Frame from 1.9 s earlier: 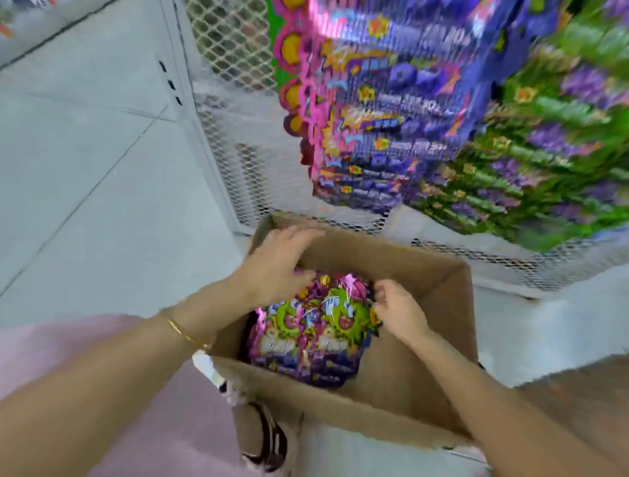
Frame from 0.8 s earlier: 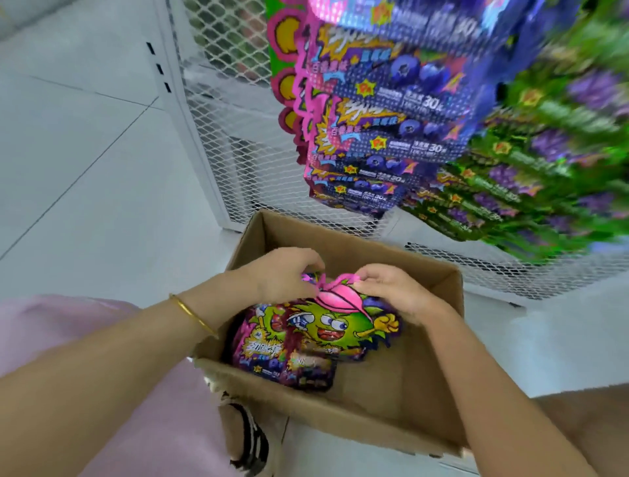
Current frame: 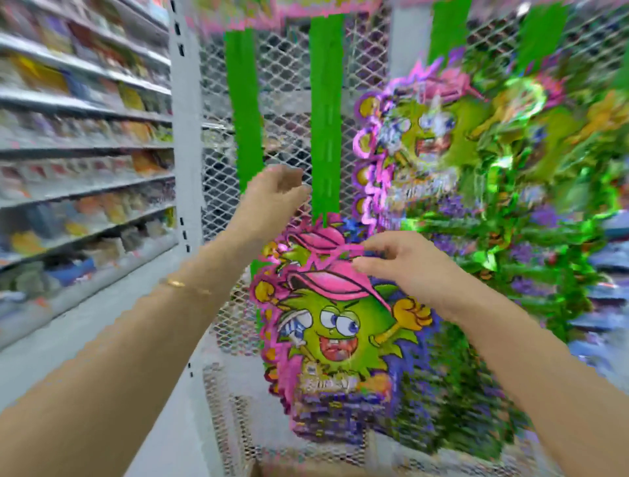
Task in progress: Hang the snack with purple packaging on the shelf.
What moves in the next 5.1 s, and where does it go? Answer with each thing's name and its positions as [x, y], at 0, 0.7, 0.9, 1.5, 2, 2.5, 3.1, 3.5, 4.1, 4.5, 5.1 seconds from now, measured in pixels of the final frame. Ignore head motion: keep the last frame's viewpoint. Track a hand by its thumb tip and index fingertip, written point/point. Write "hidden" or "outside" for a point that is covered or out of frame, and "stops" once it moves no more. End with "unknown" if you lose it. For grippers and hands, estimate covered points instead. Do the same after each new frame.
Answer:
purple monster candy packet: [342, 339] [342, 258] [344, 258] [333, 280] stops
purple monster candy packet: outside outside outside outside outside outside outside [342, 461] [344, 243] [337, 222] [335, 238]
left hand: [307, 188]/[304, 175] [333, 150]/[323, 173] [325, 173]/[327, 174] [307, 208]/[296, 173] outside outside outside [318, 427]/[304, 434] [316, 120]/[315, 136] [324, 117]/[318, 134] [308, 146]/[298, 131]
right hand: [347, 263]/[354, 273] [331, 162]/[346, 168] [330, 158]/[343, 164] [340, 196]/[353, 175] outside outside outside [354, 429]/[346, 410] [344, 151]/[354, 155] [331, 120]/[343, 119] [342, 154]/[355, 137]

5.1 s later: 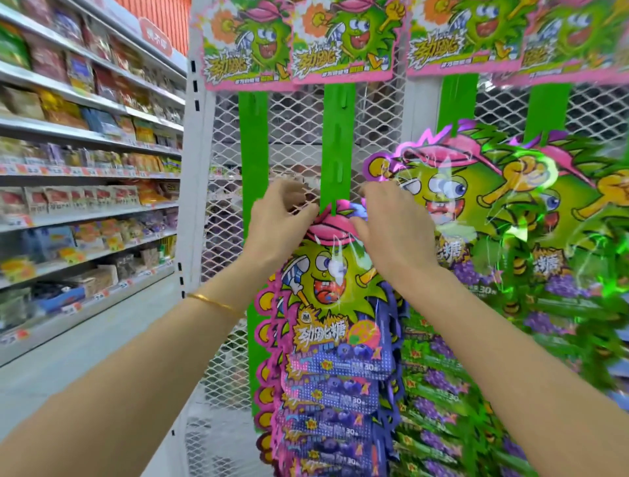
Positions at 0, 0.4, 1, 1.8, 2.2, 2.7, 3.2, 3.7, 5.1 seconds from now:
purple monster candy packet: outside outside outside outside outside [353, 272] [348, 232] [350, 249] hidden
left hand: [317, 203]/[307, 186] outside outside outside [306, 307]/[309, 299] [327, 137]/[324, 153] [312, 102]/[325, 148] [319, 122]/[328, 149] outside
right hand: [351, 212]/[366, 196] outside outside outside [366, 375]/[367, 357] [351, 190]/[365, 190] [337, 130]/[344, 126] [345, 157]/[354, 161] outside

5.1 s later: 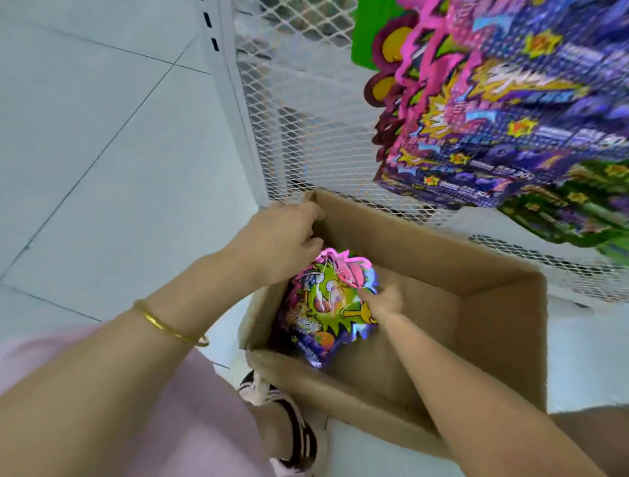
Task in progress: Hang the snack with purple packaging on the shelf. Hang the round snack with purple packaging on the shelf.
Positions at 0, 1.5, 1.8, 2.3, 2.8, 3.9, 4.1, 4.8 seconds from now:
round purple grape gummy pouch: hidden hidden hidden hidden hidden [301, 312] [307, 303] [356, 200]

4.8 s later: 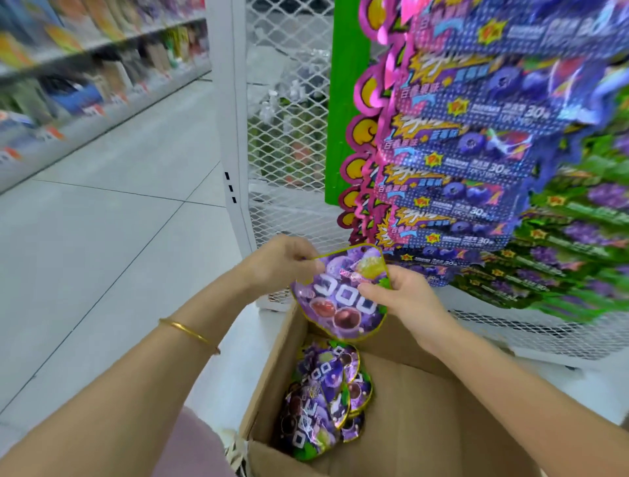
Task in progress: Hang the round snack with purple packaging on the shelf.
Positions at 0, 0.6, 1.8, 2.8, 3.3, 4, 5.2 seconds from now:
round purple grape gummy pouch: [342, 293] [365, 298] [299, 263] [289, 274] [288, 283] [306, 237] [306, 237]
left hand: [323, 263]/[319, 269] [352, 170]/[320, 165] [290, 198]/[287, 213] [304, 197]/[305, 214] [300, 201]/[299, 211] [283, 244]/[291, 239] [292, 305]/[296, 301]
right hand: [355, 288]/[355, 283] [369, 291]/[376, 298] [306, 224]/[318, 237] [313, 207]/[336, 249] [310, 224]/[338, 259] [333, 283]/[345, 258] [363, 353]/[365, 345]

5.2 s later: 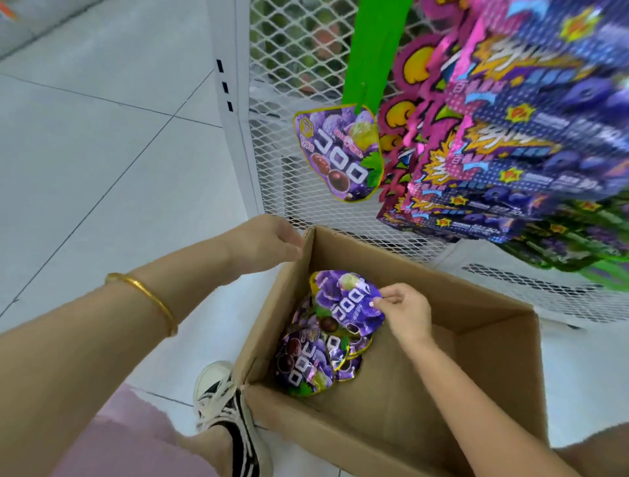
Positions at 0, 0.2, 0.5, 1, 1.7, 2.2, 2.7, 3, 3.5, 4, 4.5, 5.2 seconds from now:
purple and green grape gummy pouch: [347, 302] [364, 289] [366, 296] [351, 283] [386, 257] [386, 245] [380, 122] hidden [358, 114] [374, 132] [349, 176] [349, 176]
left hand: [301, 248]/[305, 243] [332, 259]/[314, 245] [345, 251]/[326, 255] [338, 215]/[336, 217] [357, 57]/[345, 23] [380, 52]/[355, 83] [372, 30]/[367, 73] [371, 19]/[366, 75] [359, 13]/[359, 77] [365, 19]/[364, 73] [336, 89]/[340, 77] [285, 210]/[294, 207]
right hand: [373, 303]/[377, 296] [399, 283]/[409, 279] [401, 288]/[410, 270] [372, 251]/[370, 245] [394, 222]/[412, 245] [387, 187]/[383, 186] [387, 61]/[408, 131] [396, 29]/[426, 110] [388, 48]/[419, 134] [397, 58]/[426, 124] [369, 212]/[373, 215] [334, 331]/[342, 338]

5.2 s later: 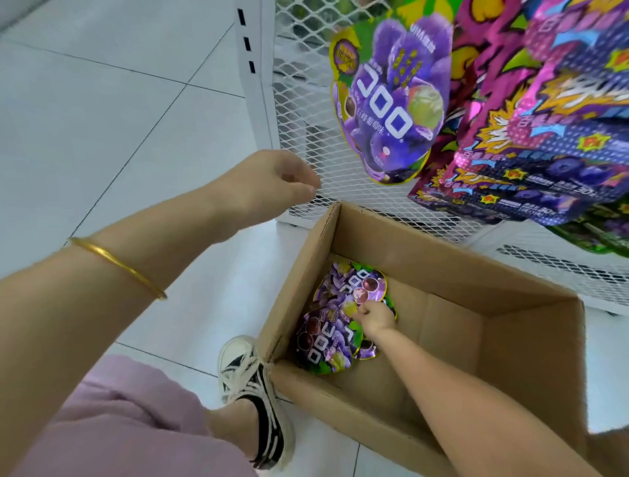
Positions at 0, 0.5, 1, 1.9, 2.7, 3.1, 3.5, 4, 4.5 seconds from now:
round purple grape gummy pouch: [342, 303] [378, 257] [404, 202] [464, 44] [454, 40] [439, 64] [411, 78] [407, 55] [407, 55]
left hand: [314, 185]/[323, 182] [385, 222]/[374, 208] outside outside outside outside outside [345, 165]/[339, 135] [311, 226]/[316, 214]
right hand: [355, 311]/[364, 319] [419, 232]/[416, 237] [458, 127]/[444, 142] outside outside outside outside/[494, 27] [388, 286]/[391, 267] [334, 322]/[344, 317]

